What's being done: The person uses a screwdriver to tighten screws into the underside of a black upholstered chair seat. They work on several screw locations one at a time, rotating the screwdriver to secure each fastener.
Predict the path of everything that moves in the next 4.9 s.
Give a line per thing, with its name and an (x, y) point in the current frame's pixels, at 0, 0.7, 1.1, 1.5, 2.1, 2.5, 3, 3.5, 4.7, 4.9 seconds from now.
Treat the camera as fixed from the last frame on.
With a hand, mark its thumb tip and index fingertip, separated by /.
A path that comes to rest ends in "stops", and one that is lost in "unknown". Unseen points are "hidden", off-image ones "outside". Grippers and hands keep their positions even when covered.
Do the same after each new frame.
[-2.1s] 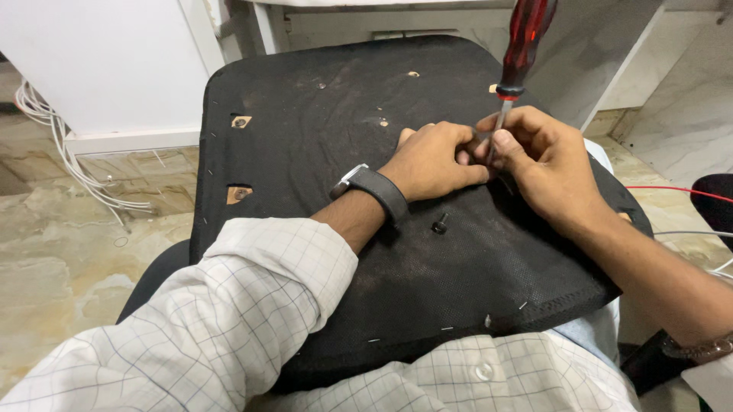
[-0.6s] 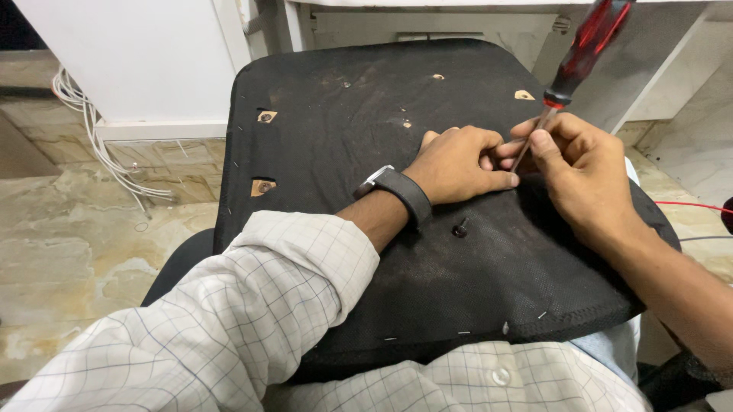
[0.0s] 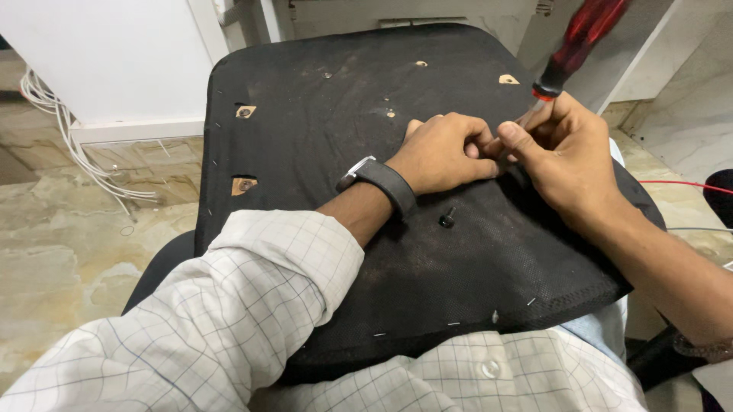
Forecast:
red and black screwdriver: (549, 85) (546, 80) (544, 83) (541, 82) (543, 81) (551, 78) (551, 74) (561, 68) (616, 147) (632, 177)
black upholstered chair seat: (408, 175) (408, 175) (408, 175) (408, 175) (408, 175) (408, 175) (408, 175) (408, 175) (435, 167) (437, 175)
left hand: (499, 172)/(483, 163) (501, 171)/(483, 162) (498, 172)/(486, 162) (497, 170)/(481, 163) (497, 168)/(480, 163) (471, 189)/(435, 161) (460, 199)/(445, 195) (411, 125)/(390, 159) (220, 195)/(240, 230) (202, 163)/(227, 199)
right hand: (507, 125)/(517, 127) (517, 121)/(508, 121) (508, 122)/(511, 128) (509, 120)/(510, 129) (511, 122)/(512, 128) (519, 117)/(508, 125) (519, 111)/(508, 121) (528, 115)/(526, 115) (597, 147)/(606, 155) (612, 177)/(646, 188)

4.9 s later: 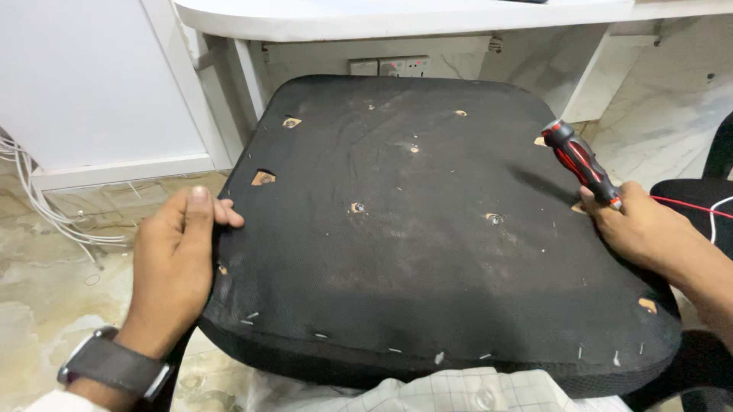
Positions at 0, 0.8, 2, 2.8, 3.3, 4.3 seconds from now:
red and black screwdriver: (607, 196) (451, 262) (606, 159) (614, 198) (610, 201) (594, 139)
black upholstered chair seat: (426, 197) (363, 184) (425, 190) (418, 200) (414, 205) (403, 213)
small black screw: hidden hidden (244, 166) (293, 156) (259, 185) (533, 193)
left hand: (200, 190)/(223, 224) (256, 134)/(263, 141) (266, 163)/(283, 179) (307, 163)/(314, 178) (275, 188)/(284, 208) (540, 202)/(533, 200)
right hand: (589, 196)/(620, 206) (470, 276)/(451, 242) (617, 176)/(631, 167) (614, 207)/(640, 202) (616, 207)/(627, 198) (577, 153)/(580, 163)

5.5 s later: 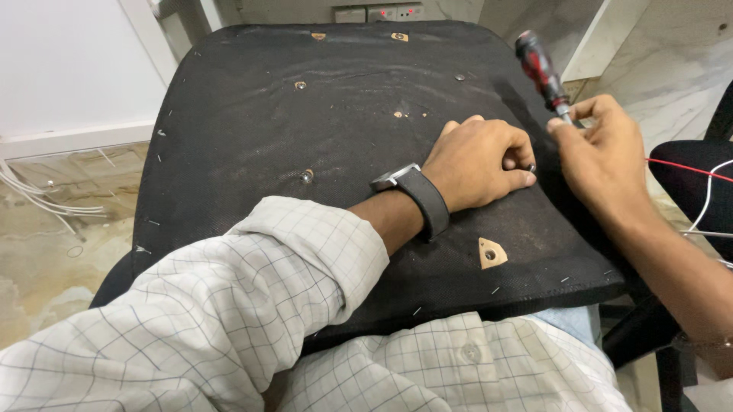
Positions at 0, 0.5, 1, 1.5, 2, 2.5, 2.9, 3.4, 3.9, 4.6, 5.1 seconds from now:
red and black screwdriver: (558, 102) (639, 81) (608, 74) (623, 73) (616, 82) (588, 81) (595, 83) (604, 79) (594, 81) stops
small black screw: (531, 168) (501, 134) (512, 145) (521, 144) (511, 147) (518, 159) (515, 156) (511, 153) (507, 150) (516, 150) (510, 147)
left hand: (531, 181)/(524, 172) (504, 146)/(498, 140) (511, 152)/(505, 148) (519, 145)/(518, 139) (506, 157)/(505, 148) (518, 166)/(506, 156) (516, 156)/(507, 145) (513, 158)/(506, 151) (520, 161)/(507, 148) (521, 161)/(513, 147) (515, 161)/(510, 150)
right hand: (556, 124)/(568, 122) (614, 89)/(604, 114) (573, 89)/(559, 109) (587, 83)/(569, 112) (580, 87)/(562, 110) (559, 94)/(549, 120) (564, 93)/(550, 120) (569, 88)/(556, 114) (562, 89)/(551, 117) (558, 95)/(549, 117) (556, 90)/(540, 118)

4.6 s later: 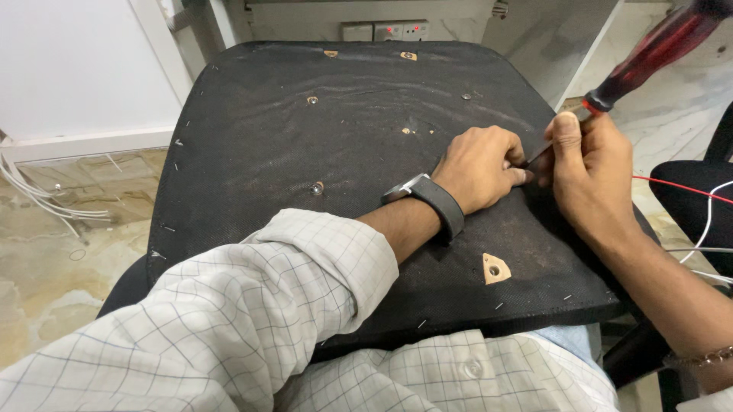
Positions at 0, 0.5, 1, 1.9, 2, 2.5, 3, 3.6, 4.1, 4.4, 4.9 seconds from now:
red and black screwdriver: (597, 102) (593, 101) (615, 98) (602, 97) (593, 102) (605, 106) (608, 105) (576, 97) (592, 93) (598, 93) (602, 96)
left hand: (526, 177)/(518, 163) (520, 177)/(515, 166) (534, 172)/(512, 158) (512, 170)/(516, 164) (516, 172)/(516, 163) (517, 177)/(510, 171) (511, 174)/(510, 165) (507, 173)/(506, 161) (514, 175)/(503, 164) (517, 176)/(507, 163) (521, 178)/(501, 169)
right hand: (563, 114)/(553, 136) (560, 110)/(545, 136) (583, 104)/(560, 127) (570, 110)/(553, 132) (563, 114)/(549, 133) (577, 110)/(558, 129) (574, 112)/(557, 130) (540, 119)/(528, 136) (547, 125)/(534, 132) (540, 124)/(545, 136) (553, 116)/(542, 132)

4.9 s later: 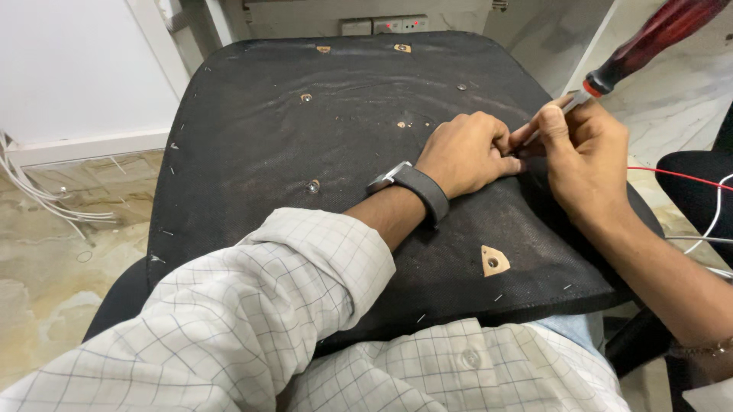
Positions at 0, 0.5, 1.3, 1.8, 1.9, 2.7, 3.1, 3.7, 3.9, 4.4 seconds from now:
red and black screwdriver: (597, 84) (569, 80) (571, 81) (581, 81) (577, 81) (572, 86) (559, 86) (565, 86) stops
right hand: (548, 105)/(537, 122) (523, 119)/(522, 131) (532, 116)/(530, 129) (540, 112)/(532, 123) (534, 112)/(538, 128) (536, 117)/(523, 124) (526, 121)/(519, 128) (530, 119)/(528, 127) (535, 115)/(532, 127) (542, 109)/(525, 111)

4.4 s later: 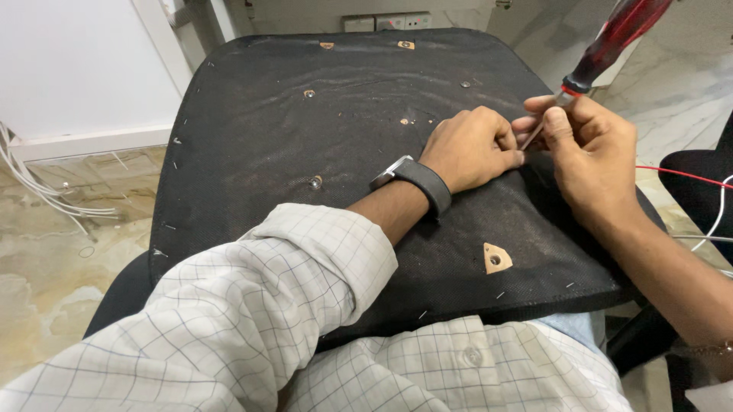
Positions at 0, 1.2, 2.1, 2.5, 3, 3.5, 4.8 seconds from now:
red and black screwdriver: (576, 84) (574, 84) (577, 87) (571, 86) (566, 88) (574, 91) (565, 94)
right hand: (550, 108)/(533, 110) (563, 106)/(533, 116) (531, 119)/(538, 130) (534, 120)/(535, 130) (534, 123)/(540, 127) (535, 119)/(545, 127) (536, 124)/(530, 121)

